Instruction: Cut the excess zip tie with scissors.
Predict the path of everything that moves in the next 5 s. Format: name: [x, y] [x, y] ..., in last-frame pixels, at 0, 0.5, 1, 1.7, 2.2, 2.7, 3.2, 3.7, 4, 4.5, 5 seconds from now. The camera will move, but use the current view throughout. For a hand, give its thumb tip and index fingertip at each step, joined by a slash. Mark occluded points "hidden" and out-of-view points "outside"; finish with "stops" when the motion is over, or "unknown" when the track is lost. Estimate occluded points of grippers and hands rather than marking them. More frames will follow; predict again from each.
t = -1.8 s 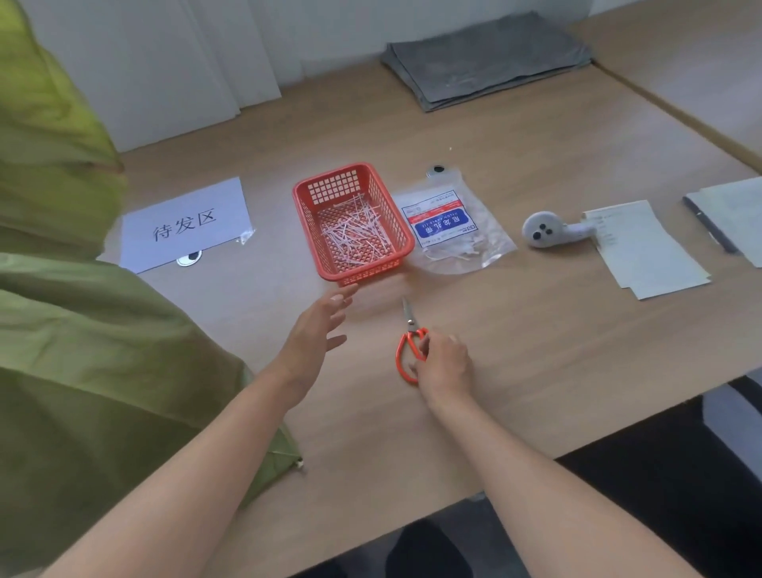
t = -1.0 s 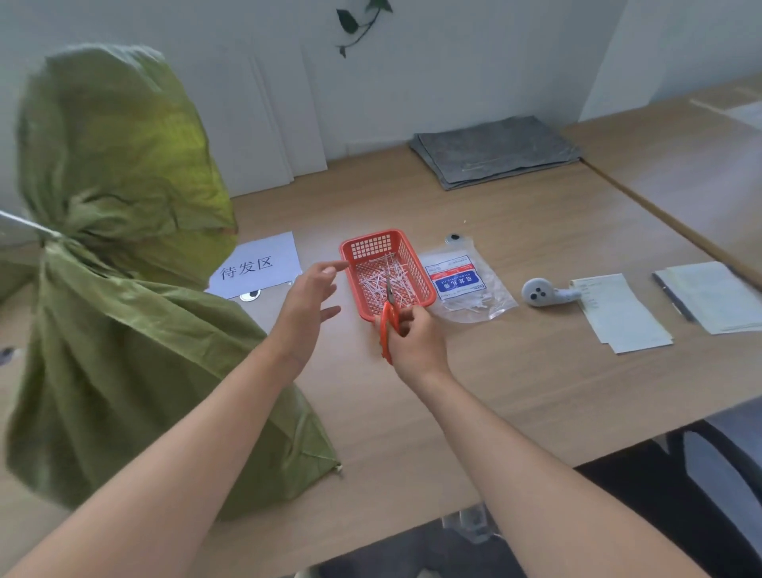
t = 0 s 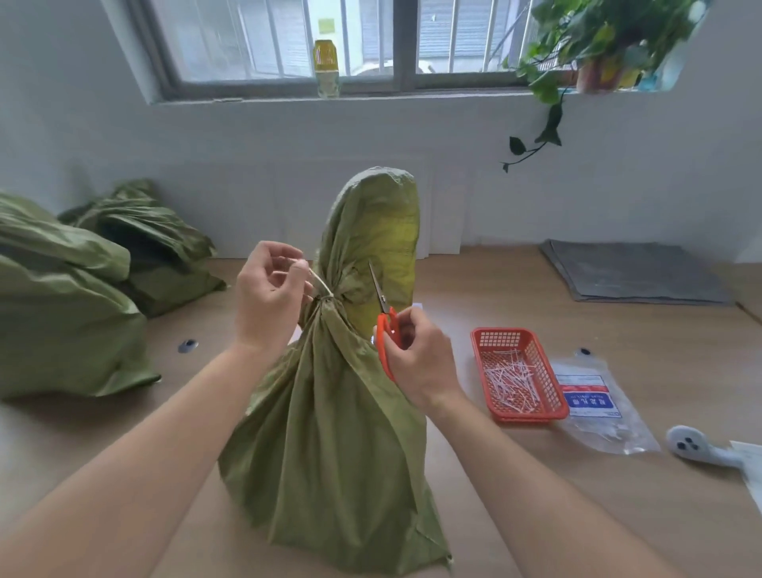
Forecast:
red-handled scissors: [385, 323] [366, 322] [361, 317] [357, 313] [363, 314] [354, 307] [350, 308] [355, 314] [379, 314] [487, 352] [576, 415]
white zip tie tail: [319, 280] [329, 284] [332, 281] [331, 281] [326, 280] [328, 279] [328, 279] [333, 283] [341, 274] [429, 294] [495, 360]
left hand: [301, 265]/[301, 262] [319, 273]/[313, 265] [326, 268]/[321, 260] [321, 265]/[315, 257] [317, 260]/[312, 254] [321, 264]/[315, 256] [321, 266]/[316, 259] [322, 269]/[316, 262] [327, 260]/[322, 255] [432, 298]/[433, 295] [506, 350]/[501, 348]
right hand: [377, 326]/[390, 335] [364, 335]/[380, 329] [364, 329]/[377, 321] [363, 324]/[373, 314] [366, 329]/[377, 312] [362, 321]/[367, 304] [363, 320]/[364, 305] [370, 324]/[375, 325] [389, 328]/[394, 325] [480, 373]/[481, 371] [557, 433]/[568, 442]

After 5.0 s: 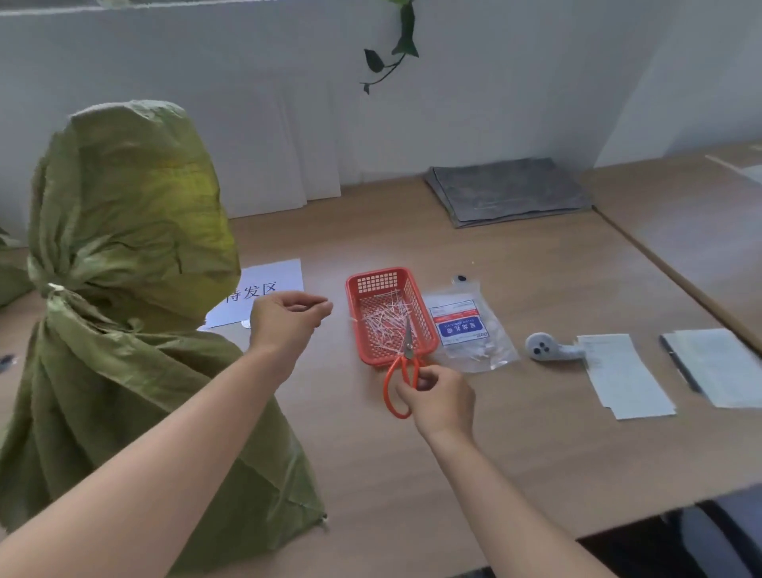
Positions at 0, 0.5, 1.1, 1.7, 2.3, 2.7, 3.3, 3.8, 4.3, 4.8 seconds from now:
red-handled scissors: [407, 360] [438, 388] [436, 416] [430, 455] [430, 455] hidden hidden hidden hidden hidden
green woven bag: [131, 358] [131, 358] [131, 358] [131, 358] [131, 358] [131, 358] [177, 369] [163, 276] [229, 117] [305, 124]
white zip tie tail: [342, 315] [386, 316] hidden hidden hidden hidden hidden hidden hidden hidden
left hand: [331, 306]/[325, 305] [377, 309]/[376, 307] [362, 333]/[369, 336] [367, 327]/[367, 334] [176, 254]/[196, 266] outside [29, 313]/[60, 325] outside/[18, 133] outside [244, 19]/[257, 31]
right hand: [395, 381]/[405, 388] [434, 411]/[444, 401] [436, 443]/[439, 428] [424, 379]/[426, 376] [299, 292]/[304, 281] [63, 300]/[112, 254] [25, 342]/[77, 295] [8, 164]/outside outside [279, 52]/[245, 10]

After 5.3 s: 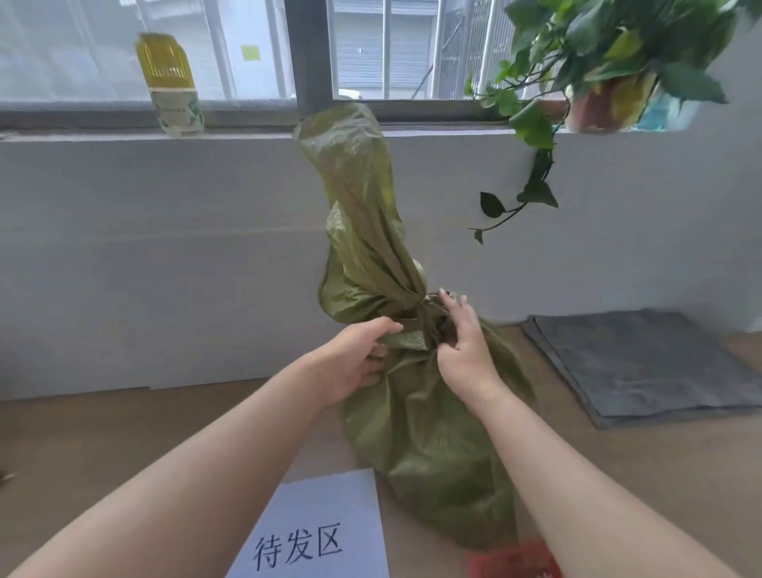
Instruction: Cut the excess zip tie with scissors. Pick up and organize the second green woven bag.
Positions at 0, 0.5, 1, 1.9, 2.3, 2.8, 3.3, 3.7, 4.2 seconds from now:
green woven bag: [417, 369] [409, 359] [415, 330] stops
left hand: [402, 330]/[401, 343] [361, 315]/[368, 331] [112, 441]/[188, 403] unknown
right hand: [451, 352]/[437, 292] [443, 314]/[454, 281] [447, 392]/[428, 334] unknown

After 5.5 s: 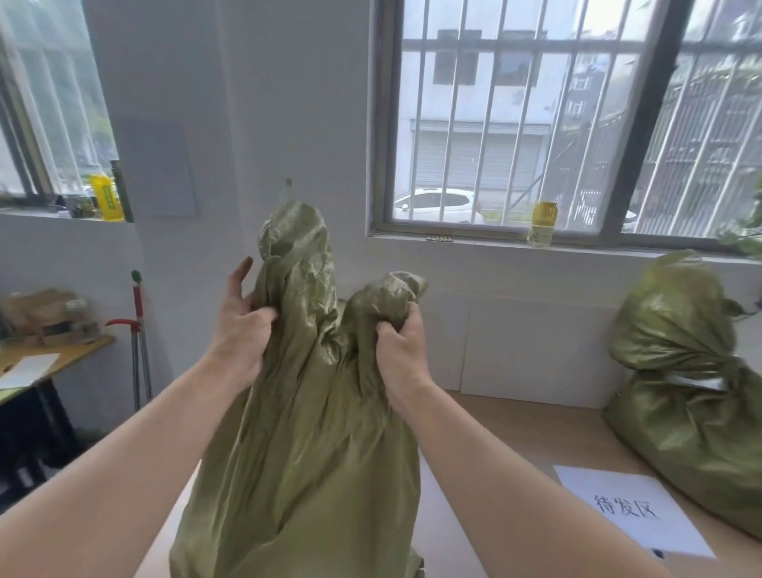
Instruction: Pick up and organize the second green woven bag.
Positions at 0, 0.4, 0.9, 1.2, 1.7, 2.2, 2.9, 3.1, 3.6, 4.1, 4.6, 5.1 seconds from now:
green woven bag: [316, 417] [342, 408] [517, 432] [655, 436] outside outside outside outside outside outside outside outside
left hand: [279, 319]/[255, 263] [279, 326]/[287, 277] [452, 331]/[452, 293] [556, 335]/[544, 299] [655, 325]/[648, 288] [746, 425]/[726, 403] outside/[746, 484] [728, 420]/[733, 395] outside/[761, 470] [733, 456]/outside [742, 437]/[740, 424] outside
right hand: [382, 329]/[378, 300] [452, 348]/[439, 291] [670, 372]/[670, 335] outside outside outside outside outside outside outside outside outside

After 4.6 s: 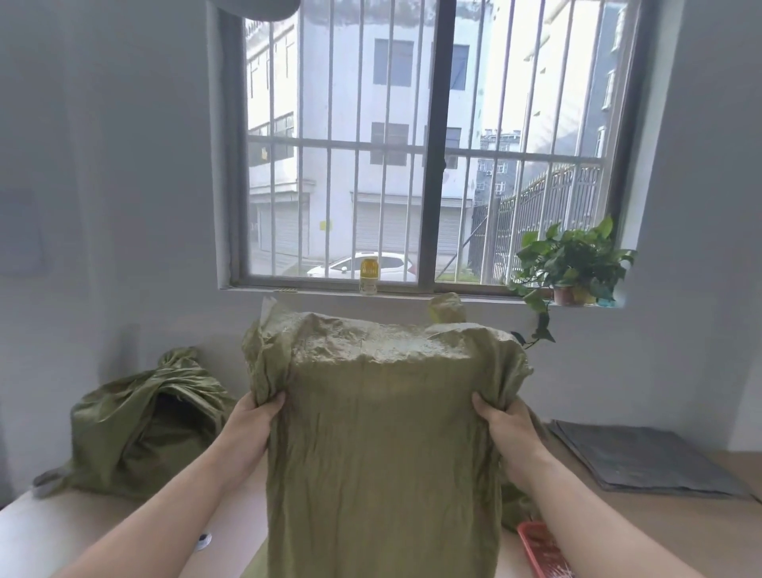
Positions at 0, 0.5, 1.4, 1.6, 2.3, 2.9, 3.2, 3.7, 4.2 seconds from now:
green woven bag: [383, 453] [386, 470] [387, 462] [384, 456] [388, 435] [388, 454] [390, 468] [389, 466] [396, 472]
left hand: [284, 394]/[294, 388] [334, 407]/[330, 394] [341, 413]/[341, 383] [342, 423]/[345, 394] [351, 417]/[358, 401] [361, 392]/[371, 388] [381, 411]/[372, 395] [370, 409]/[385, 395] [368, 421]/[386, 386]
right hand: [469, 388]/[474, 384] [458, 379]/[453, 380] [443, 395]/[441, 376] [437, 408]/[432, 383] [438, 407]/[443, 387] [416, 401]/[413, 396] [406, 405]/[404, 391] [388, 408]/[387, 400] [371, 406]/[373, 399]

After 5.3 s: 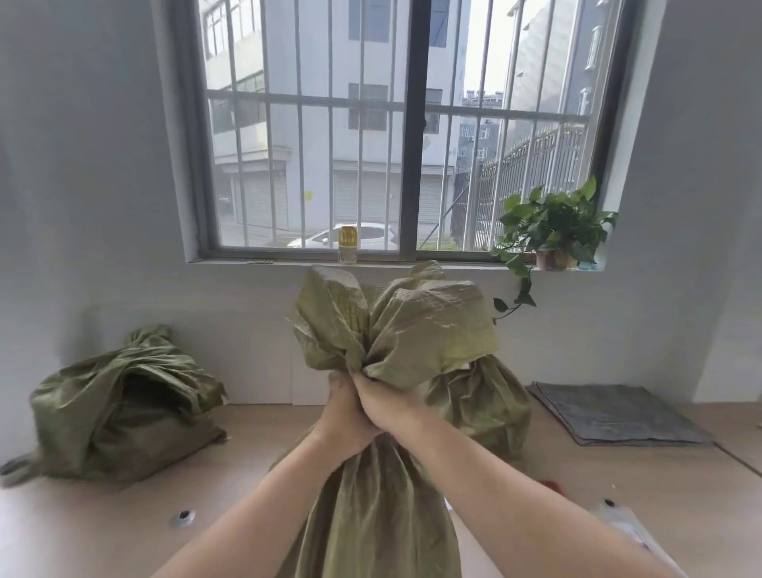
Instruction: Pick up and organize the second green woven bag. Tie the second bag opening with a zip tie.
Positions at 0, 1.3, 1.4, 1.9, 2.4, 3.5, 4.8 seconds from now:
green woven bag: [375, 459] [357, 560] [352, 562] [349, 553] [377, 541] [553, 515] [557, 510]
left hand: [385, 417]/[358, 374] [385, 487]/[379, 515] [384, 487]/[377, 512] [374, 495]/[378, 509] [427, 498]/[428, 508] [627, 520]/[614, 521] [620, 512]/[623, 516]
right hand: [365, 358]/[377, 357] [355, 398]/[377, 401] [368, 385]/[383, 385] [341, 419]/[359, 400] [480, 480]/[480, 489] outside outside

